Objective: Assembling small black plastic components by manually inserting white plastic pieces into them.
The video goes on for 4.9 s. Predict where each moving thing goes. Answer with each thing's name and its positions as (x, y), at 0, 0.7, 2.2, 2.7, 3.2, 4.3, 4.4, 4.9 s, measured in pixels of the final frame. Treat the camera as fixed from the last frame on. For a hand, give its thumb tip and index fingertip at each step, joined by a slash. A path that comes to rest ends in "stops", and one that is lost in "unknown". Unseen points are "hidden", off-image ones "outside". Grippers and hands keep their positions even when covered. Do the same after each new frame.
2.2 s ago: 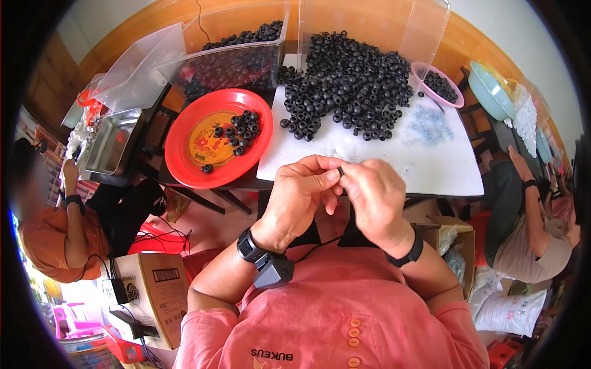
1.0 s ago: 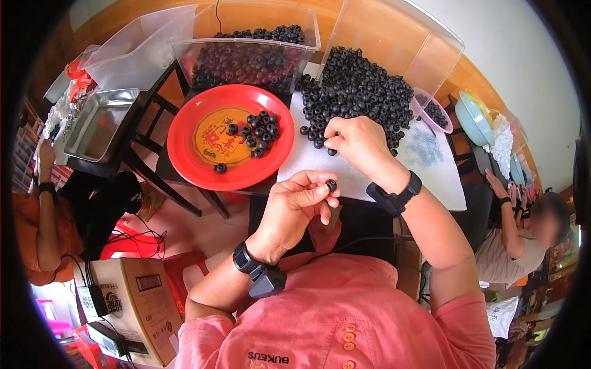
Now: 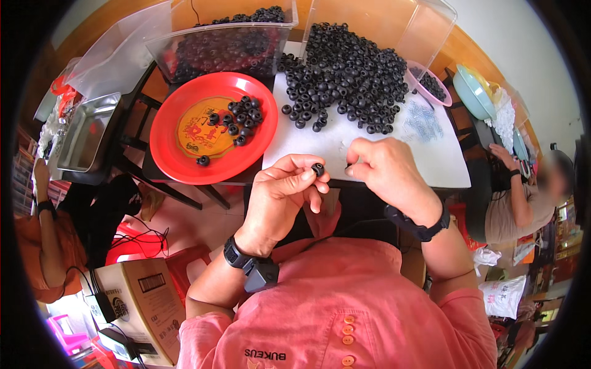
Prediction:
black plastic ball socket: (318, 170) (318, 166) (340, 155) (341, 158) (342, 162) (341, 162) (340, 162) (356, 170)
left hand: (308, 169)/(319, 163) (310, 166)/(318, 158) (336, 154)/(338, 149) (337, 158)/(339, 153) (337, 162)/(338, 155) (336, 162)/(338, 155) (335, 160)/(336, 154) (349, 167)/(353, 164)
right hand: (354, 165)/(356, 163) (349, 168)/(349, 167) (347, 150)/(354, 149) (350, 155)/(356, 157) (353, 163)/(360, 160) (354, 166)/(355, 162) (351, 165)/(354, 161) (354, 177)/(365, 165)

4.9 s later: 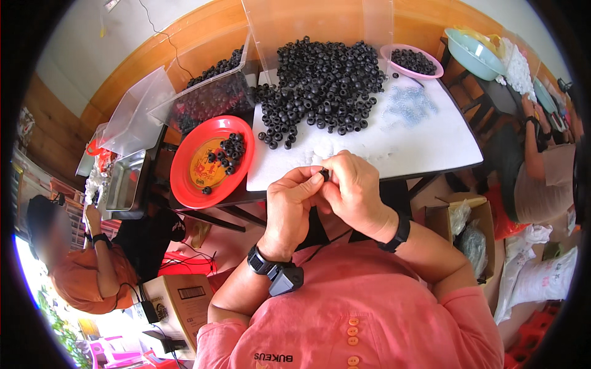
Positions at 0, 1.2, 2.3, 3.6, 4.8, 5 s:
tiny pale insert: hidden hidden hidden (347, 157) (360, 163) (361, 162)
left hand: (314, 174)/(321, 170) (322, 182)/(329, 174) (334, 174)/(336, 166) (326, 169)/(334, 159) (326, 157)/(326, 154) (329, 160)/(329, 154)
right hand: (327, 181)/(328, 169) (331, 172)/(335, 171) (351, 168)/(350, 170) (350, 158)/(352, 159) (367, 167)/(366, 166) (369, 167)/(367, 164)

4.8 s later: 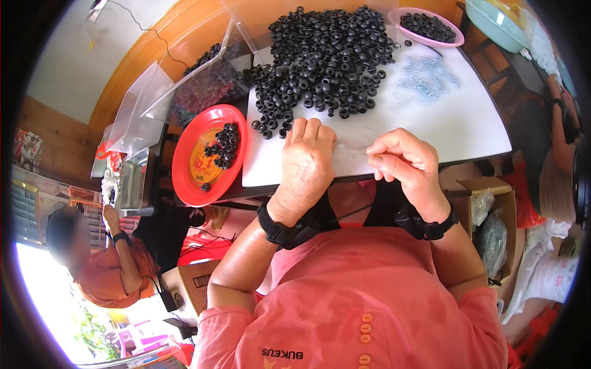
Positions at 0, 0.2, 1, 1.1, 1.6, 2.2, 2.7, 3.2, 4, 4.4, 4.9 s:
black plastic ball socket: hidden hidden hidden hidden hidden hidden (314, 152) (317, 146) (326, 147) (328, 164) (308, 165)
tiny pale insert: (366, 152) (367, 151) (348, 156) (346, 156) (335, 159) (336, 155) (343, 147) (348, 147) (346, 146) (329, 160) hidden
left hand: (329, 143)/(329, 139) (333, 145)/(332, 140) (319, 154)/(327, 155) (314, 156)/(323, 158) (307, 138)/(277, 107) (327, 153)/(321, 117) (299, 168)/(293, 150) (316, 152)/(314, 140) (327, 158)/(327, 142) (328, 171)/(331, 158) (304, 168)/(309, 157)
right hand: (374, 158)/(373, 157) (376, 157)/(374, 153) (330, 165)/(322, 152) (325, 164)/(321, 154) (340, 158)/(343, 151) (339, 158)/(343, 151) (347, 145)/(352, 140) (354, 142)/(358, 138) (352, 145)/(357, 141) (338, 161)/(337, 154) (397, 118)/(398, 106)

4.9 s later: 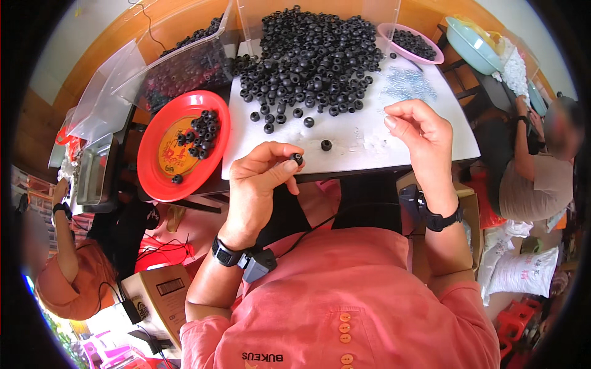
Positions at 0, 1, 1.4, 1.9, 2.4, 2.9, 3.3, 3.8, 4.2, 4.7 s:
black plastic ball socket: (297, 159) (322, 136) (281, 141) (292, 146) (296, 144) (295, 145) (294, 146) (309, 148) (321, 151) (321, 151)
small black plastic cap: hidden hidden hidden (323, 109) hidden hidden hidden (341, 149) (339, 135) (327, 141)
left hand: (293, 161)/(298, 151) (318, 138)/(325, 129) (275, 142)/(283, 136) (288, 149)/(293, 141) (292, 147)/(297, 139) (291, 147)/(296, 140) (290, 149)/(294, 138) (302, 150)/(309, 139) (316, 153)/(323, 143) (315, 153)/(321, 144)
right hand: (388, 120)/(390, 109) (361, 142)/(364, 141) (360, 127)/(364, 126) (335, 107)/(324, 104) (339, 116)/(342, 115) (352, 143)/(358, 141) (346, 148)/(351, 147) (345, 152)/(348, 148) (341, 136)/(347, 131) (330, 144)/(332, 137)

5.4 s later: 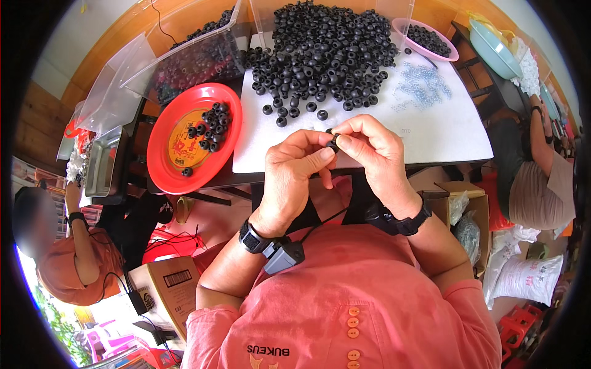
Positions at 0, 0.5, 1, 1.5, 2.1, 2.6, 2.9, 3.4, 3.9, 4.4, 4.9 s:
black plastic ball socket: (332, 147) (332, 147) (335, 149) (336, 150) (330, 149) (330, 153) (335, 152) (337, 160) hidden hidden hidden
left hand: (329, 148)/(332, 141) (329, 149)/(332, 141) (330, 152)/(332, 144) (331, 152)/(333, 144) (323, 145)/(327, 140) (323, 150)/(331, 151) (329, 151)/(335, 155) (331, 157)/(337, 160) (313, 172)/(321, 158) (322, 170)/(329, 154) (323, 161)/(324, 150)
right hand: (342, 136)/(342, 136) (342, 142)/(345, 139) (346, 145)/(348, 145) (348, 148)/(348, 143) (335, 157)/(333, 143) (331, 160)/(336, 148) (332, 158)/(341, 145) (326, 166)/(344, 156) (324, 160)/(328, 153) (331, 158)/(331, 153) (339, 150)/(342, 151)

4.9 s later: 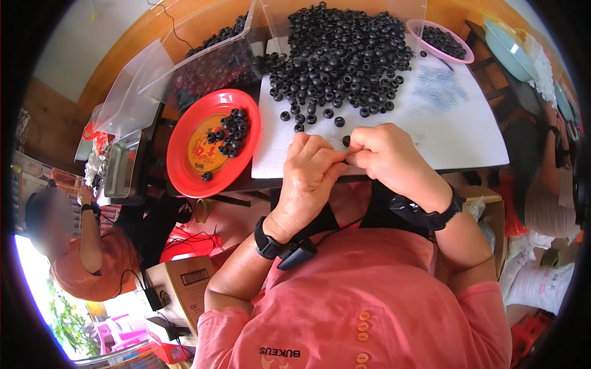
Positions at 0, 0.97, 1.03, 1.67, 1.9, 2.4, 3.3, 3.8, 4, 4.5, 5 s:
black plastic ball socket: hidden (339, 158) (313, 146) hidden hidden hidden hidden hidden hidden hidden hidden
black plastic ball socket: (346, 140) (346, 140) (346, 140) (346, 140) (346, 140) (346, 140) (348, 149) (349, 153) (354, 155) (348, 161) (331, 157)
tiny pale insert: hidden hidden hidden hidden hidden hidden hidden (369, 144) (357, 149) hidden hidden
left hand: (341, 167)/(342, 156) (344, 167)/(336, 157) (316, 153)/(308, 147) outside unknown
right hand: (357, 156)/(360, 157) (363, 155)/(364, 152) (372, 159)/(373, 158) (406, 147)/(404, 143) (398, 169)/(398, 167) (381, 118)/(388, 118) (377, 131)/(378, 129) (373, 143)/(381, 140) (364, 149)/(370, 146) (355, 158)/(359, 153) (348, 140)/(345, 133)

